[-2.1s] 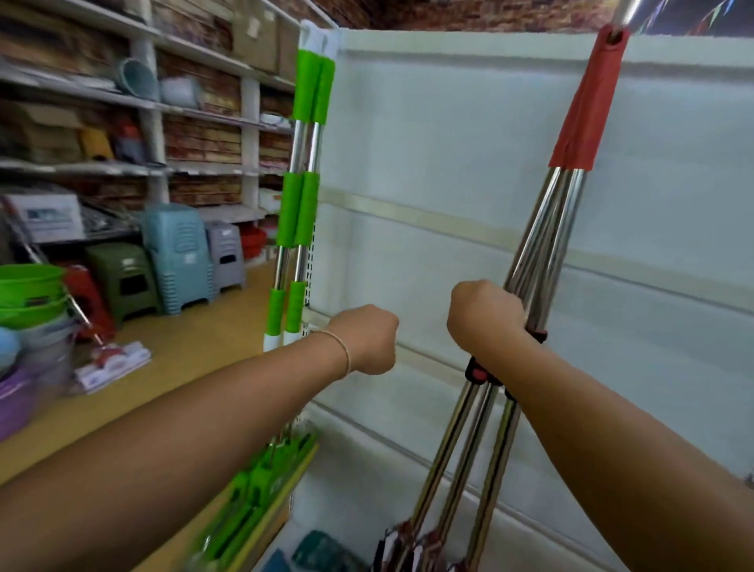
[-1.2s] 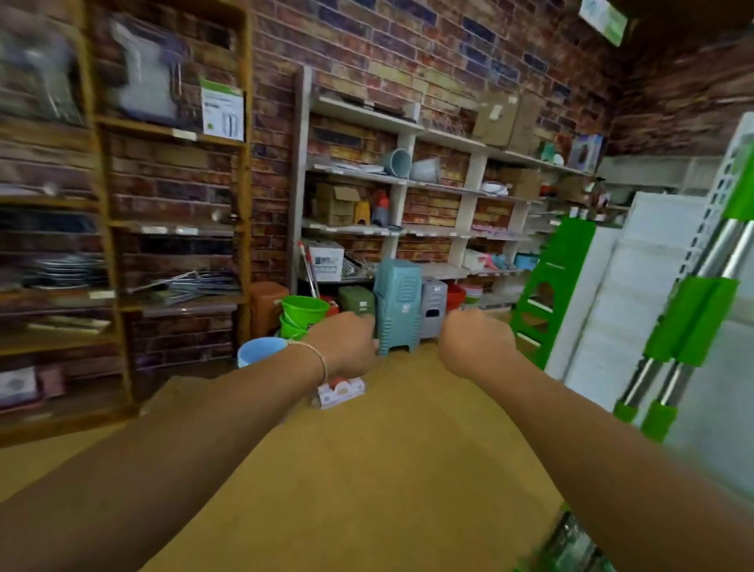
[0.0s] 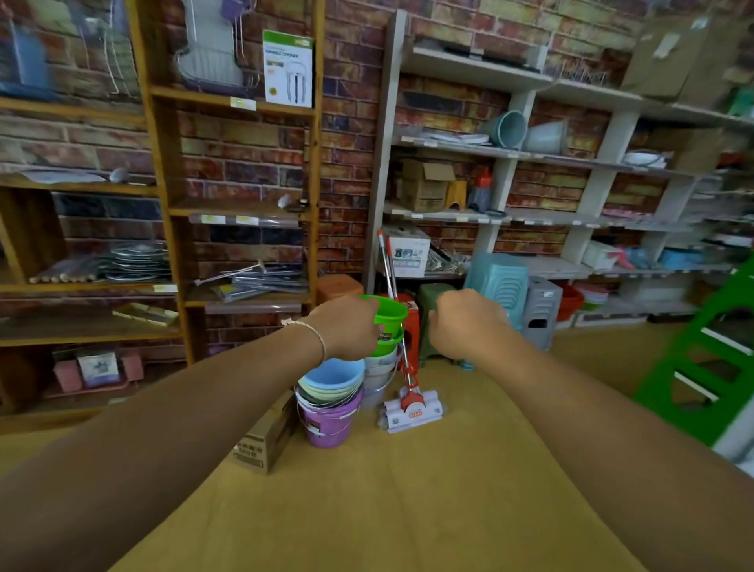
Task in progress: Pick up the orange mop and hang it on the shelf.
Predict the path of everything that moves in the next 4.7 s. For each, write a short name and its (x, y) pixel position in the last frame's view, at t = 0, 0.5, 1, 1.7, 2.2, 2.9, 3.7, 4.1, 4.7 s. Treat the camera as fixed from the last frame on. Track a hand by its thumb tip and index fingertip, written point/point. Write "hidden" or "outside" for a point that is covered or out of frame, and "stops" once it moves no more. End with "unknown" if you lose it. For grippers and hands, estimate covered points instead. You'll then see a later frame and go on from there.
left hand: (384, 324)/(377, 307) (413, 295)/(408, 289) (430, 259)/(427, 256) (458, 243)/(455, 242) (446, 251)/(442, 252) (413, 249)/(411, 248) (404, 260)/(397, 256) (400, 262)/(392, 259) (402, 264)/(398, 267)
right hand: (434, 316)/(442, 318) (446, 288)/(452, 289) (458, 252)/(465, 251) (490, 241)/(493, 241) (476, 247)/(479, 245) (435, 240)/(436, 241) (410, 254)/(411, 255) (392, 255)/(391, 258) (396, 247)/(394, 250)

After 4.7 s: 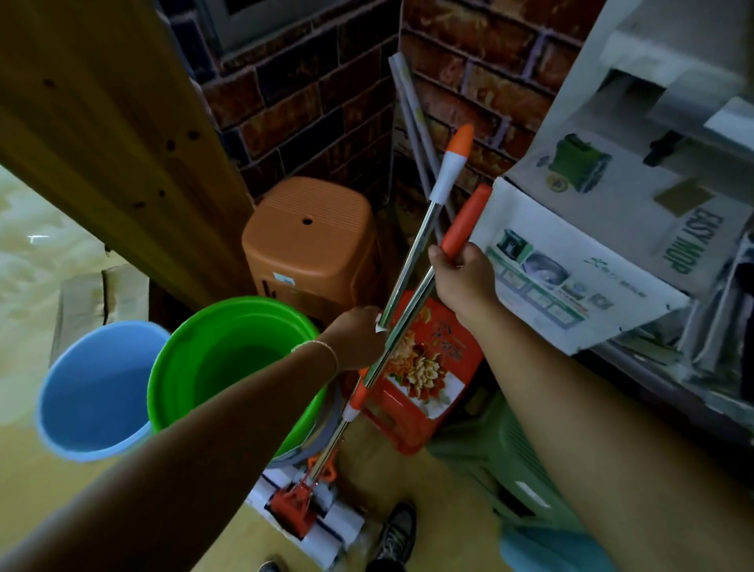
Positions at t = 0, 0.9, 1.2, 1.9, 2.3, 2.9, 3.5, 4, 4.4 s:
red-handled sponge mop: (375, 373) (340, 405) (336, 419) (250, 455) (109, 481) outside outside outside outside
left hand: (384, 326)/(378, 317) (256, 473)/(251, 471) (248, 536)/(248, 534) outside unknown
right hand: (432, 245)/(439, 248) (204, 425)/(225, 413) (175, 518)/(173, 522) outside unknown

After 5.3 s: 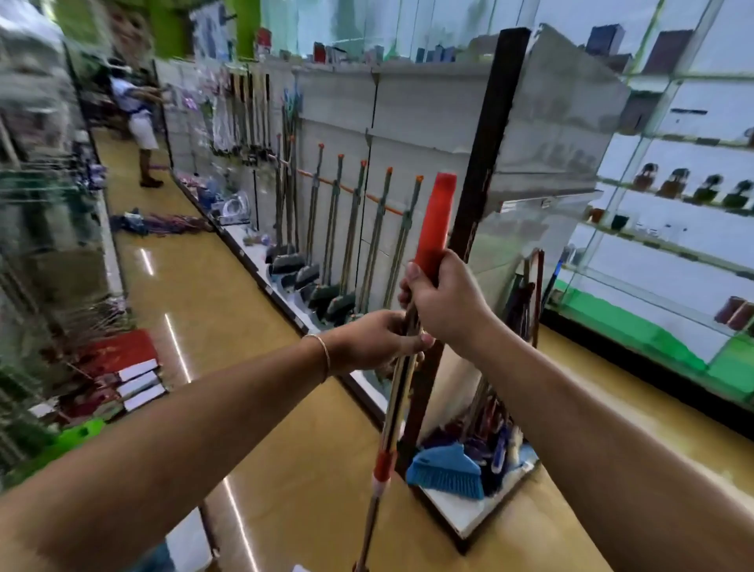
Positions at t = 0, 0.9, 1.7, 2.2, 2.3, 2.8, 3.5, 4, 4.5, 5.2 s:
red-handled sponge mop: (401, 383) (323, 270) (269, 221) (249, 192) (242, 189) (197, 173) (109, 150) (78, 129) (71, 115) (59, 84)
left hand: (432, 339)/(428, 340) (334, 223)/(335, 227) (274, 178)/(275, 178) (254, 154)/(254, 157) (248, 151)/(247, 156) (200, 139)/(200, 145) (111, 115)/(100, 125) (59, 98)/(54, 101) (45, 87)/(47, 88) (18, 40)/(12, 39)
right hand: (406, 264)/(406, 265) (309, 181)/(311, 177) (253, 144)/(254, 141) (236, 125)/(236, 125) (230, 122)/(230, 123) (181, 108)/(180, 108) (82, 80)/(84, 88) (41, 57)/(41, 62) (30, 37)/(30, 51) outside

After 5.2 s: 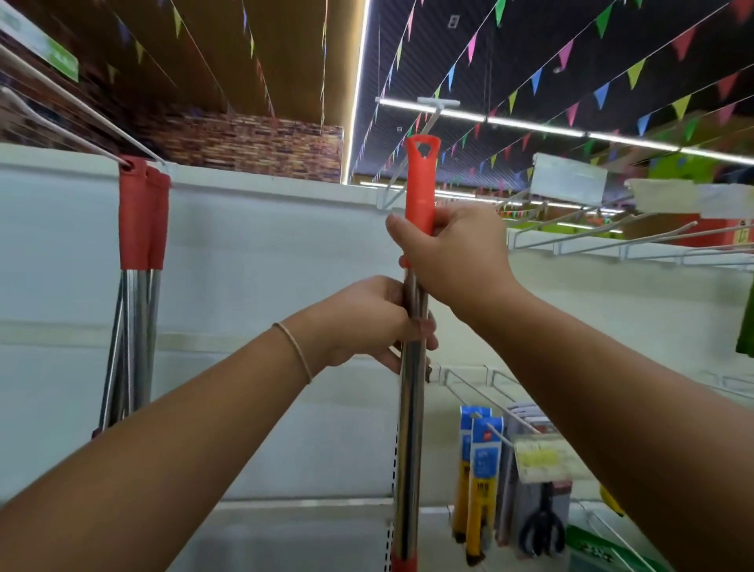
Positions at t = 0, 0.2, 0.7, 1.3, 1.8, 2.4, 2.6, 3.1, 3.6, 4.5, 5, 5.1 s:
red-handled sponge mop: (411, 442) (406, 425) (399, 429) (382, 414) (376, 410) (381, 420) (386, 422) (369, 431) hidden hidden hidden hidden
left hand: (426, 328)/(429, 326) (424, 325)/(428, 323) (419, 330)/(416, 330) (399, 307)/(392, 322) (393, 304)/(388, 318) (376, 360)/(370, 356) (326, 414)/(317, 398) (145, 436)/(135, 418) outside unknown
right hand: (390, 213)/(407, 241) (393, 210)/(407, 242) (383, 242)/(397, 261) (378, 247)/(391, 255) (374, 247)/(390, 255) (379, 270)/(390, 266) (393, 276)/(404, 264) (254, 330)/(274, 319) outside unknown

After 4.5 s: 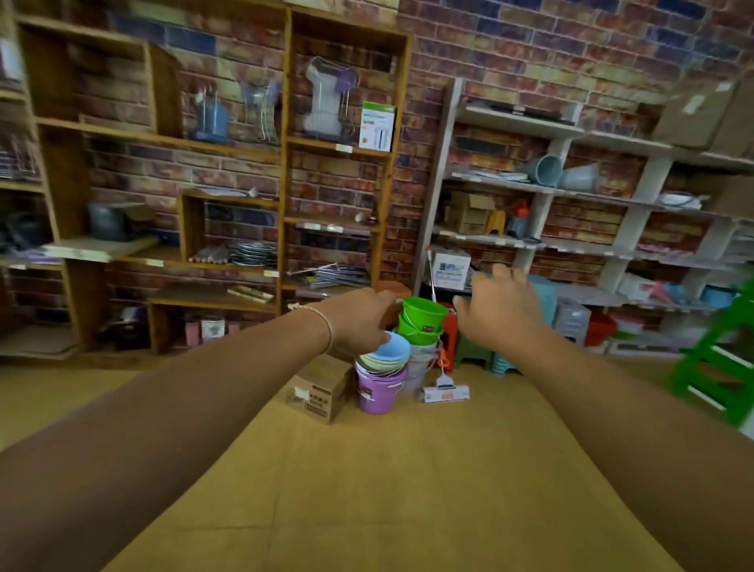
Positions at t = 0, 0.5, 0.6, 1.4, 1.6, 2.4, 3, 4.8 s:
left hand: (393, 335)/(395, 295) (411, 278)/(407, 257) (413, 274)/(412, 253) (408, 249)/(407, 241) (418, 250)/(410, 254) (447, 246)/(445, 243) (453, 250)/(451, 250) (439, 267)/(435, 268)
right hand: (457, 297)/(477, 286) (456, 250)/(471, 241) (453, 251)/(466, 243) (436, 242)/(447, 237) (443, 245)/(454, 243) (469, 241)/(476, 238) (469, 243)/(472, 244) (449, 260)/(450, 262)

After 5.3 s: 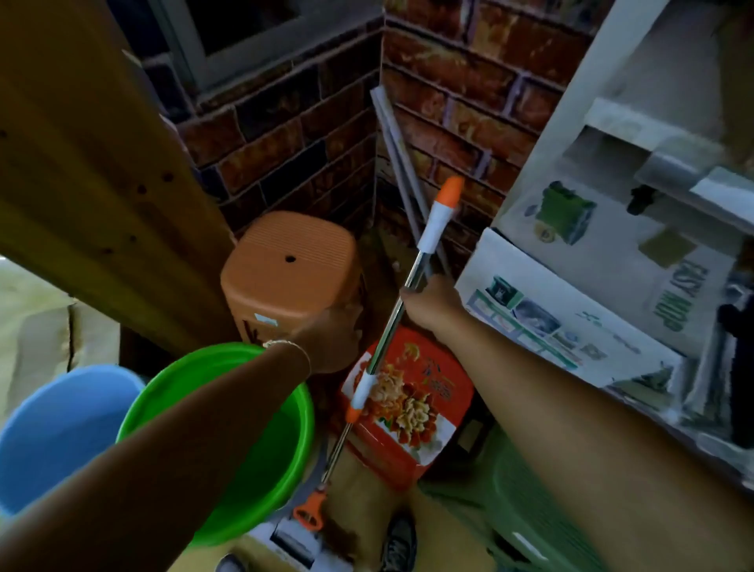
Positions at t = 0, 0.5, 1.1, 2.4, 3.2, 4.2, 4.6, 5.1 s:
orange and white sponge mop: (369, 375) (360, 385) (324, 455) outside outside outside hidden hidden
left hand: (356, 327)/(356, 306) (354, 354)/(350, 341) (306, 536)/(302, 516) outside unknown
right hand: (403, 287)/(422, 282) (399, 283)/(410, 276) (263, 518)/(292, 508) unknown

